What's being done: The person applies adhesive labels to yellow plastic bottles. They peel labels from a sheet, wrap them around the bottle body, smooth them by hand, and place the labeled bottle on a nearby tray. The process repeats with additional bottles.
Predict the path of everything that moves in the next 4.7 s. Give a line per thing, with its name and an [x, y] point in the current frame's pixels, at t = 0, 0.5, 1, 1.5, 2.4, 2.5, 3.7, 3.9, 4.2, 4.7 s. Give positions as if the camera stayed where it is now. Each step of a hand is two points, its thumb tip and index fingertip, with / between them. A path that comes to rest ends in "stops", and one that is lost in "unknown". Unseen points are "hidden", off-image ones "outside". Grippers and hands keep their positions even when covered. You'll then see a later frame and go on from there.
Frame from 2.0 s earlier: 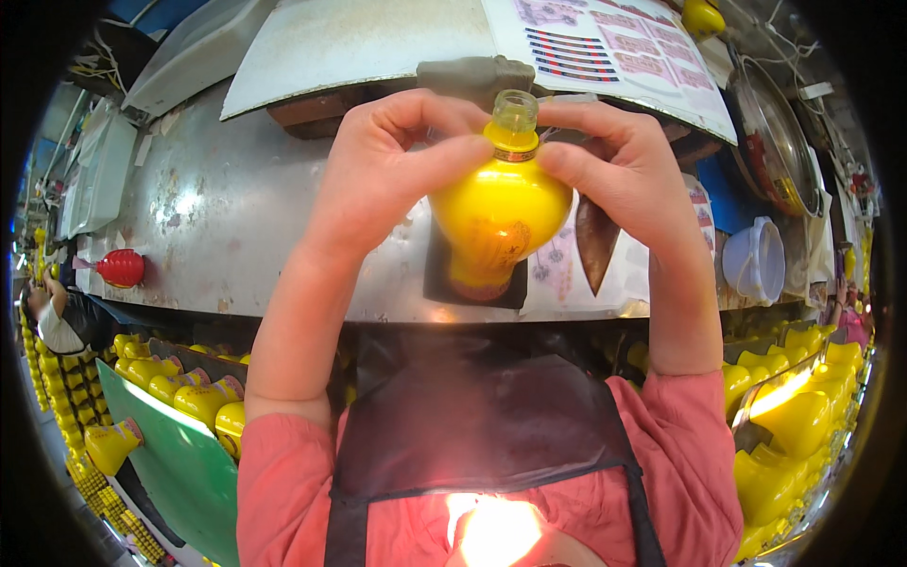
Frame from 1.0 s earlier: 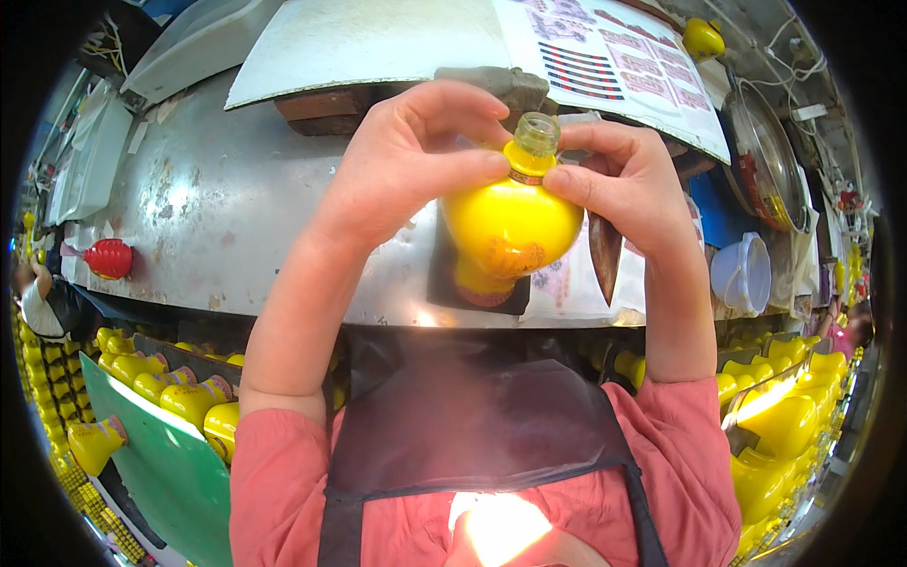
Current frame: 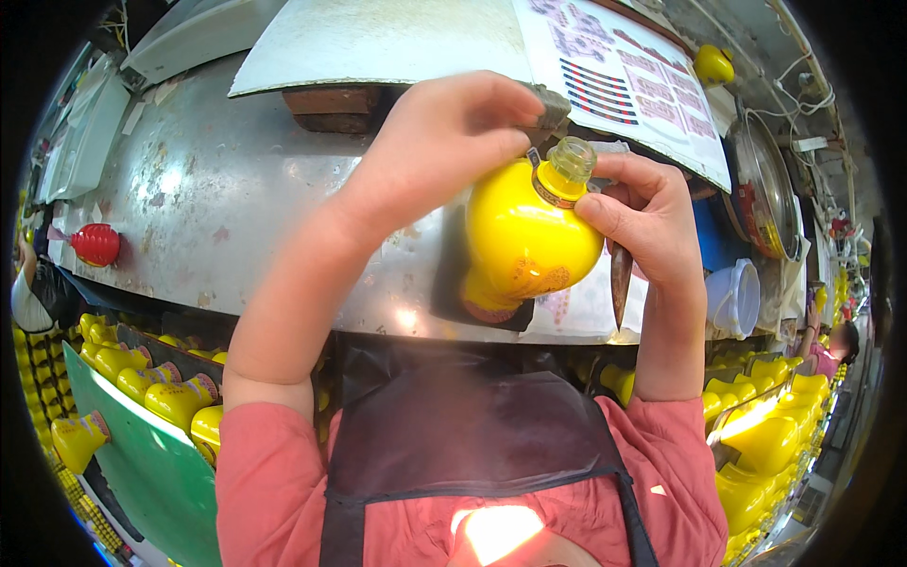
yellow bottle with printed decals: [530, 234] [531, 241] [534, 250] [542, 250] [526, 218] [517, 212] [508, 204] stops
brown pointed scraper: [621, 281] [621, 281] [605, 280] [602, 300] [598, 264] [591, 244] [574, 241] [576, 242] [573, 242] [584, 238]
thin dark striped label: [550, 194] [551, 199] [562, 202] [574, 207] [528, 170] [521, 161] [515, 153] stops
left hand: [522, 142]/[526, 120] [513, 199]/[525, 171] [568, 175]/[550, 130] [570, 198]/[560, 168] [508, 154]/[524, 107] [487, 158]/[509, 100] [499, 152]/[516, 99] [502, 154]/[521, 100] [502, 149]/[520, 100] [501, 149]/[515, 105]
right hand: [573, 201]/[566, 170] [572, 202]/[563, 168] [567, 191]/[572, 187] [585, 205]/[581, 203] [575, 182]/[568, 163] [562, 166]/[556, 149] [545, 139]/[545, 136] stops

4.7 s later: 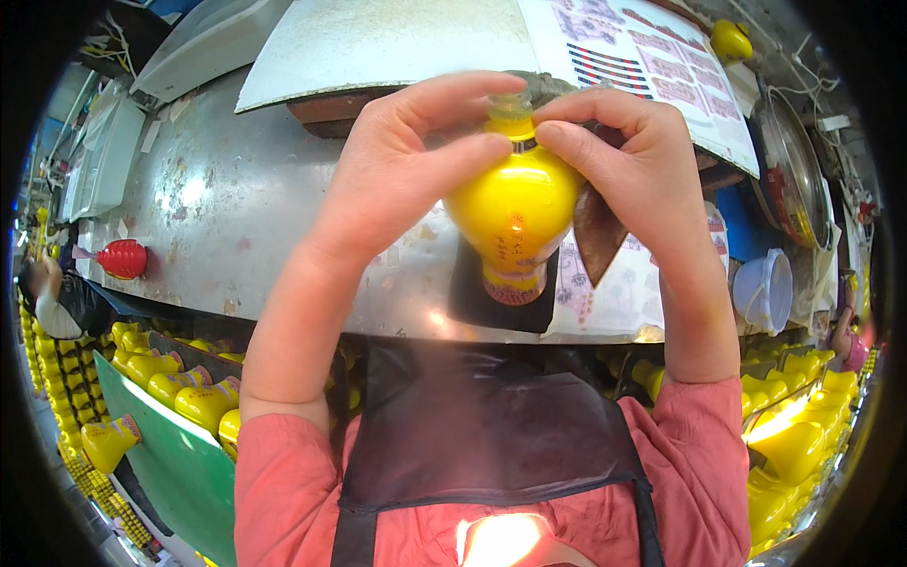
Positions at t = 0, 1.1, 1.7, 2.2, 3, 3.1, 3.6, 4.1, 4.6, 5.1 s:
yellow bottle with printed decals: [513, 206] [515, 212] [520, 209] [514, 211] [528, 224] [526, 225] [524, 227] [523, 222] [533, 248] [535, 278]
brown pointed scraper: [597, 238] [613, 230] [605, 230] [594, 246] [618, 249] [616, 248] [609, 256] [589, 305] [591, 331] [571, 371]
thin dark striped label: [522, 146] [519, 159] [510, 154] [502, 150] [533, 171] [529, 174] [528, 172] [520, 158] [544, 195] [549, 223]
left hand: [499, 147]/[512, 98] [500, 158]/[514, 116] [500, 155]/[494, 109] [486, 130]/[506, 99] [510, 164]/[526, 115] [511, 175]/[524, 120] [512, 178]/[516, 113] [516, 132]/[514, 106] [552, 170]/[540, 149] [557, 207]/[548, 182]
right hand: [545, 133]/[543, 127] [547, 143]/[540, 143] [533, 143]/[529, 137] [528, 140]/[538, 130] [552, 158]/[537, 148] [547, 163]/[537, 149] [548, 156]/[540, 151] [568, 199]/[556, 163] [573, 238]/[571, 211] [579, 267]/[558, 257]

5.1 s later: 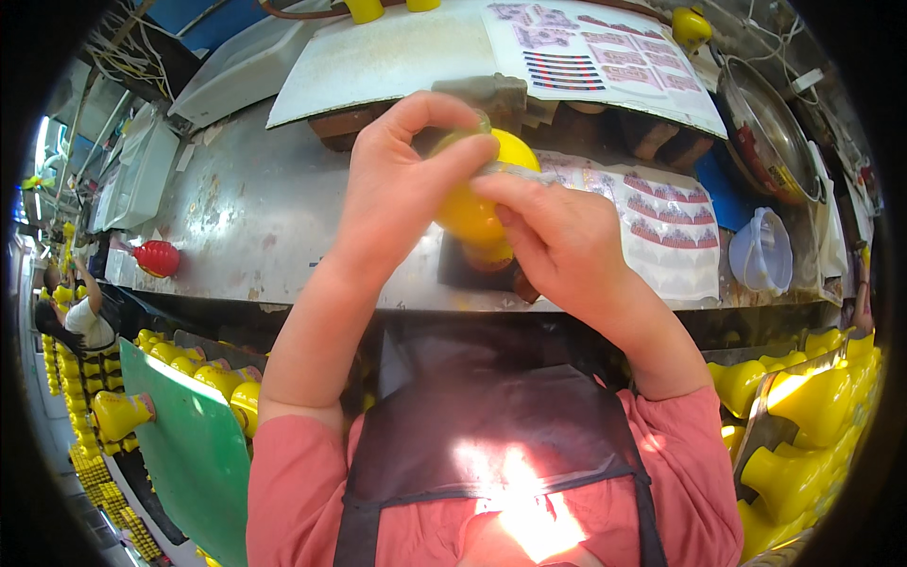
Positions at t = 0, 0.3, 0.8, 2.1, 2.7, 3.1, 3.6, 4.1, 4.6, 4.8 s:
brown pointed scraper: [526, 285] [538, 276] hidden [561, 225] [565, 222] [570, 229] [565, 228] [564, 226] [546, 251] [542, 248]
left hand: [483, 144]/[477, 131] [484, 147]/[476, 131] [478, 141]/[474, 127] [474, 142]/[483, 100] [482, 134]/[482, 107] [487, 138]/[495, 101] [485, 156]/[492, 96] [478, 145]/[497, 99] [497, 120]/[497, 104] [477, 114]/[479, 101]
right hand: [517, 194]/[491, 180] [524, 192]/[500, 174] [514, 200]/[485, 183] [500, 144]/[504, 133] [510, 138]/[499, 138] [515, 144]/[506, 140] [511, 149]/[510, 138] [504, 148]/[511, 131] [523, 166]/[518, 139] [519, 172]/[506, 143]

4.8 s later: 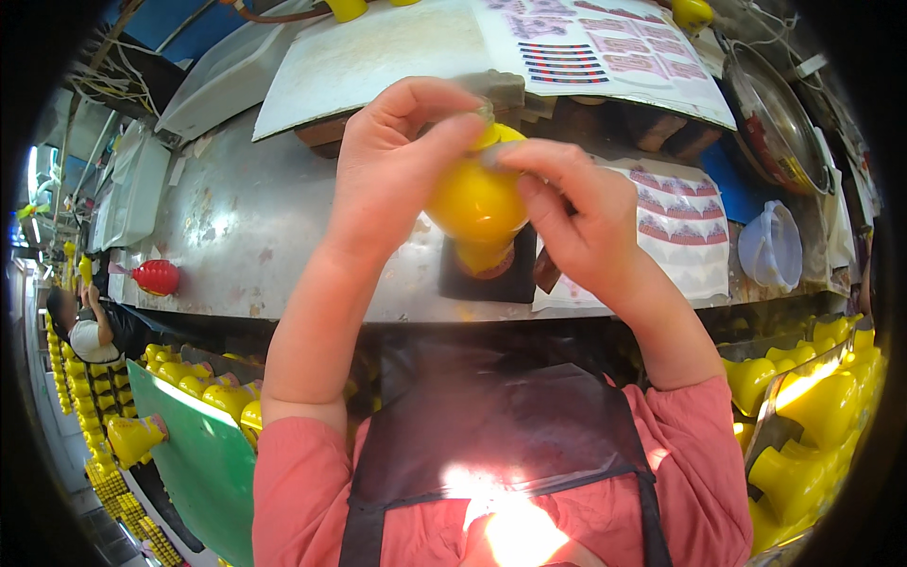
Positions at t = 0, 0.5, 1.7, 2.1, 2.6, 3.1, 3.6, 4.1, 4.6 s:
yellow bottle with printed decals: [478, 198] [469, 206] [464, 225] [170, 400] [153, 490] [153, 478] stops
brown pointed scraper: [547, 271] [536, 277] [517, 355] [488, 241] [495, 159] [517, 165] [579, 236] [655, 240] [636, 240]
left hand: [471, 123]/[472, 107] [454, 134]/[452, 123] [388, 229]/[375, 237] [118, 439]/[119, 436] [120, 494]/[131, 502] [120, 479]/[121, 486] [121, 134]/[121, 125] outside outside
right hand: [520, 185]/[504, 156] [496, 188]/[474, 165] [469, 284]/[428, 245] [382, 163]/[361, 172] [404, 106]/[403, 134] [439, 117]/[436, 141] [514, 163]/[501, 194] [622, 178]/[603, 194] [596, 176]/[579, 188]

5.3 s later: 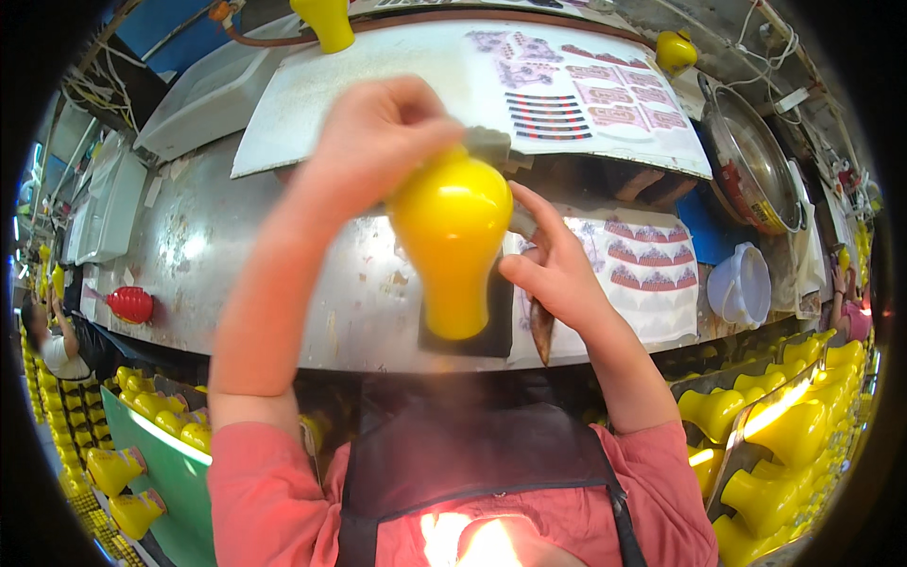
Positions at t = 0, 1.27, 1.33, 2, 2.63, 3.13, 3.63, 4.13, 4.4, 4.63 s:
plain yellow bottle: [452, 234] [468, 217] [468, 217] [463, 220] [462, 217] [460, 218] [462, 223] [452, 252] stops
brown pointed scraper: [541, 329] [490, 358] [488, 361] [494, 372] [611, 350] [618, 373] [625, 399] [567, 432] [579, 403] [583, 379]
curved red patterned label: [653, 281] [653, 281] [653, 281] [653, 281] [655, 280] [654, 308] [645, 321] [562, 320] [523, 340] [458, 308]
left hand: [443, 122]/[434, 122] [474, 253]/[434, 198] [469, 254]/[423, 199] [462, 256]/[415, 202] [463, 287]/[423, 231] [464, 296]/[423, 237] [483, 304]/[442, 245] [533, 332]/[547, 296] [503, 321]/[509, 278] [423, 290]/[411, 249]
right hand: [502, 264]/[516, 196] [475, 305]/[501, 245] [472, 304]/[499, 245] [484, 302]/[498, 261] [625, 301]/[625, 283] [615, 365]/[627, 322] [632, 342]/[626, 342] [563, 360]/[561, 309] [515, 360]/[496, 312] [518, 342]/[515, 335]

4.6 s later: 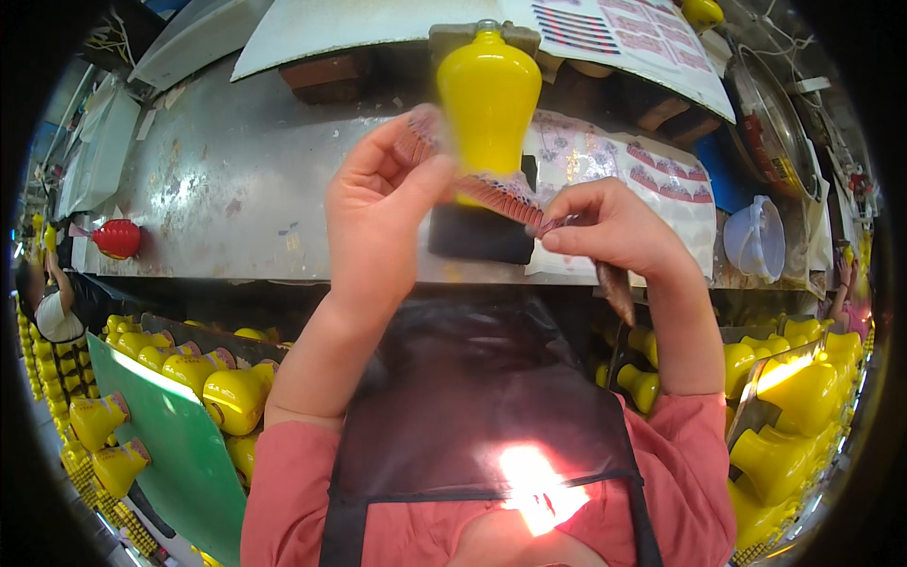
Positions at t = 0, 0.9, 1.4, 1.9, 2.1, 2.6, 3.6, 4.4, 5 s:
brown pointed scraper: [615, 291] [559, 248] [543, 249] [534, 252] [534, 249] [550, 248] [546, 259] [547, 261] [592, 183]
left hand: [445, 165]/[433, 123] [467, 171]/[448, 122] [492, 206]/[450, 126] [488, 203]/[454, 134] [491, 200]/[464, 137] [479, 175]/[462, 130] [473, 178]/[456, 124] [473, 188]/[453, 134] [478, 186]/[458, 129]
right hand: [545, 241]/[540, 237] [531, 165]/[545, 120] [504, 186]/[538, 117] [501, 181]/[538, 115] [503, 181]/[538, 115] [515, 176]/[535, 121] [514, 188]/[534, 127] [504, 196]/[536, 136] [606, 132]/[581, 131]

